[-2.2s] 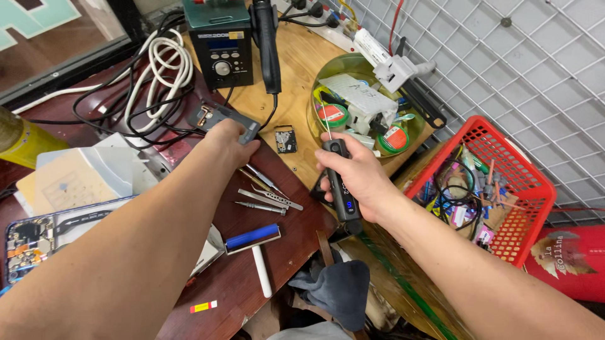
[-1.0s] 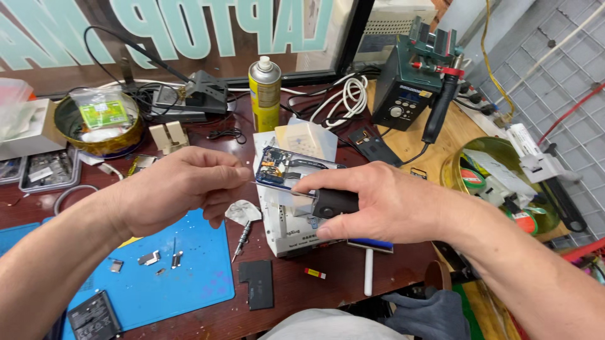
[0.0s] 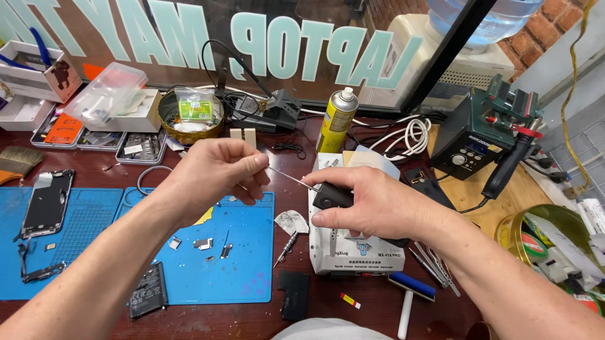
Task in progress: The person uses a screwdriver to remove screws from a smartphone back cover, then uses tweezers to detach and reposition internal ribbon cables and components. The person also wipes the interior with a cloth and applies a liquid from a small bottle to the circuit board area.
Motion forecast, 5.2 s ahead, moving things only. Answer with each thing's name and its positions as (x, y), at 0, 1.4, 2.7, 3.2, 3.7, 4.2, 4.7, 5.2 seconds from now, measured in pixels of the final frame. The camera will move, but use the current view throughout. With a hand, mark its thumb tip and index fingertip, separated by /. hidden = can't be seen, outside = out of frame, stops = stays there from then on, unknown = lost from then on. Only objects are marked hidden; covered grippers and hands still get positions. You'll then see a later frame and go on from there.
black electric rotary tool with thin metal rod: (333, 196) (252, 202) (467, 242) (471, 259) stops
opened blue smartphone with ribbon cables: (367, 194) (367, 194) (367, 194) (367, 194) (367, 194) (363, 196) (364, 123) (374, 168)
curved metal tweezers: (450, 260) (450, 260) (450, 260) (427, 252) (427, 188) (426, 191) (442, 168) (430, 128)
left hand: (265, 155)/(263, 171) (146, 275)/(140, 278) (308, 200)/(310, 197) (315, 202)/(315, 206) (325, 210)/(329, 214) (331, 202)/(331, 209) (299, 83)/(364, 88) (328, 134)/(383, 146)
right hand: (311, 220)/(299, 185) (279, 237)/(269, 207) (440, 242)/(451, 230) (424, 259)/(425, 254) (411, 196)/(411, 202) (399, 197)/(394, 199) (393, 168)/(388, 169) (413, 142)/(402, 130)

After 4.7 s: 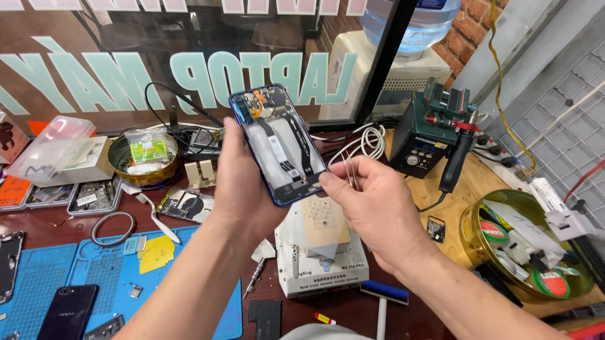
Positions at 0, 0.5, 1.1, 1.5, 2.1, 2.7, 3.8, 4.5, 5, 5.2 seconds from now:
opened blue smartphone with ribbon cables: (279, 144) (294, 183) (306, 206) (312, 204) (319, 190) (310, 191) (302, 205) (304, 210) stops
curved metal tweezers: (351, 175) (335, 136) (310, 185) (311, 182) (361, 160) (359, 140) (352, 146) (352, 151) stops
left hand: (227, 114)/(290, 109) (264, 156)/(314, 160) (283, 185)/(305, 184) (287, 186)/(309, 185) (300, 168)/(322, 175) (289, 161)/(342, 175) (280, 169)/(337, 185) stops
right hand: (330, 178)/(328, 179) (337, 152)/(329, 142) (308, 192)/(308, 180) (315, 191)/(315, 179) (340, 166)/(340, 161) (348, 144)/(345, 159) (336, 156)/(331, 155) (337, 159)/(329, 161) (332, 163)/(330, 165) (332, 164)/(329, 166)

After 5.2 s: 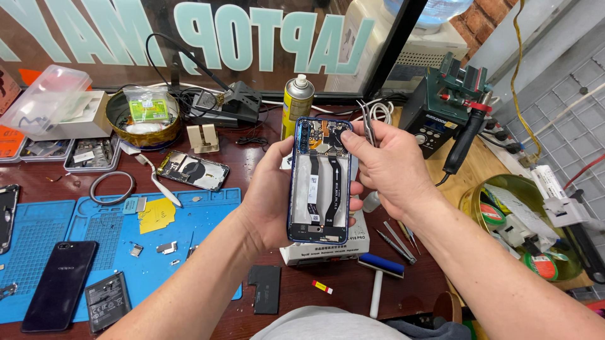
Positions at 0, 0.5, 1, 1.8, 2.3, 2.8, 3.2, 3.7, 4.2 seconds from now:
curved metal tweezers: (369, 125) (368, 126) (366, 129) (363, 126) (366, 127) (359, 151) (362, 155) (360, 162) (272, 153)
left hand: (295, 138)/(355, 160) (294, 144)/(354, 161) (293, 146)/(353, 166) (290, 147)/(350, 165) (329, 169)/(350, 174) (322, 174)/(330, 169) (314, 181)/(316, 168) (312, 181)/(304, 171) (259, 140)/(262, 145)
right hand: (347, 135)/(343, 137) (346, 134)/(343, 135) (344, 137)/(340, 138) (350, 135)/(342, 136) (352, 136)/(345, 135) (346, 159)/(343, 161) (347, 164)/(348, 163) (346, 165)/(351, 166) (292, 153)/(295, 127)

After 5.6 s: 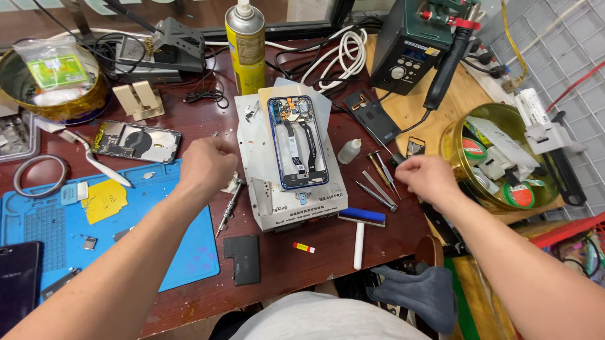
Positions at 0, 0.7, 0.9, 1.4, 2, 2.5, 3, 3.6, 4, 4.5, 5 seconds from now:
gray precision screwdriver: (393, 162) (384, 135) (378, 100) (351, 79) (340, 80) (339, 81) (329, 87) (322, 89) (319, 90) (318, 91) (313, 86)
left hand: (228, 160)/(233, 154) (289, 140)/(284, 129) (306, 147)/(300, 129) (312, 143)/(288, 124) (320, 155)/(294, 126) (328, 167)/(302, 125) (325, 169)/(313, 134) stops
right hand: (396, 173)/(398, 173) (387, 132)/(374, 119) (385, 96)/(380, 86) (343, 86)/(362, 37) (330, 87)/(344, 45) (330, 90)/(341, 47) (313, 88)/(325, 81) (297, 91)/(296, 84) (314, 85)/(295, 81) stops

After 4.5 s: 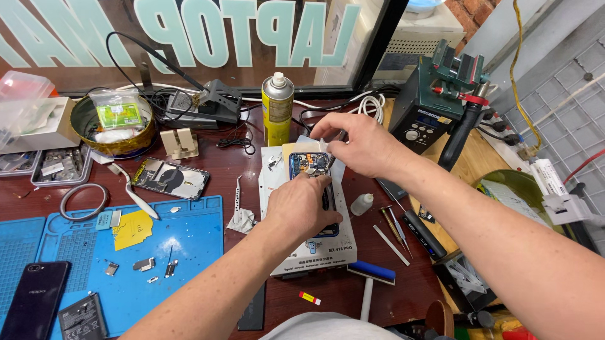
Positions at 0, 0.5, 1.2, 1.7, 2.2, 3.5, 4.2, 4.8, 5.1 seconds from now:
gray precision screwdriver: (336, 148) (331, 144) (348, 142) (383, 151) (390, 168) (384, 178) (366, 157) (359, 160) (360, 160)
left hand: (337, 222)/(327, 184) (337, 221)/(328, 184) (338, 204)/(321, 175) (318, 170)/(333, 147) (319, 167)/(336, 148) (321, 170)/(332, 153) (313, 161)/(322, 137) (312, 170)/(329, 134) (314, 171)/(331, 134)
right hand: (328, 148)/(314, 139) (330, 146)/(312, 138) (346, 138)/(334, 126) (376, 144)/(372, 129) (386, 159)/(383, 147) (380, 167)/(376, 156) (364, 147)/(363, 133) (357, 149)/(357, 136) (356, 149)/(355, 134)

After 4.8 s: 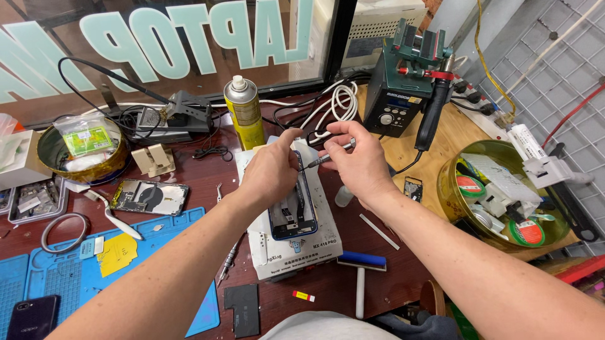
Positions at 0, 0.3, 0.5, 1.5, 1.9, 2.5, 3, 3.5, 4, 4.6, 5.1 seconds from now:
gray precision screwdriver: (332, 154) (332, 154) (314, 155) (347, 147) (354, 144) (350, 136) (356, 180) (332, 182) (347, 164) hidden hidden
stack of translucent and tan plastic sheets: (296, 157) (296, 157) (296, 157) (296, 157) (296, 157) (293, 156) (291, 156) (277, 169) (278, 164) (287, 184) (288, 181)
left hand: (287, 172)/(299, 132) (289, 172)/(301, 132) (291, 171)/(301, 136) (291, 169)/(307, 134) (297, 157)/(300, 128) (321, 130)/(321, 125) (263, 154)/(254, 139) (252, 201)/(252, 191) (248, 189)/(244, 187) (307, 166)/(299, 145) (300, 160)/(296, 140)
right hand: (328, 144)/(327, 130) (326, 144)/(323, 129) (312, 154)/(302, 136) (344, 141)/(341, 124) (358, 133)/(356, 118) (329, 133)/(328, 131) (323, 147)/(325, 150) (303, 150)/(304, 151) (322, 141)/(322, 142) (312, 160)/(311, 156) (307, 163)/(305, 157)

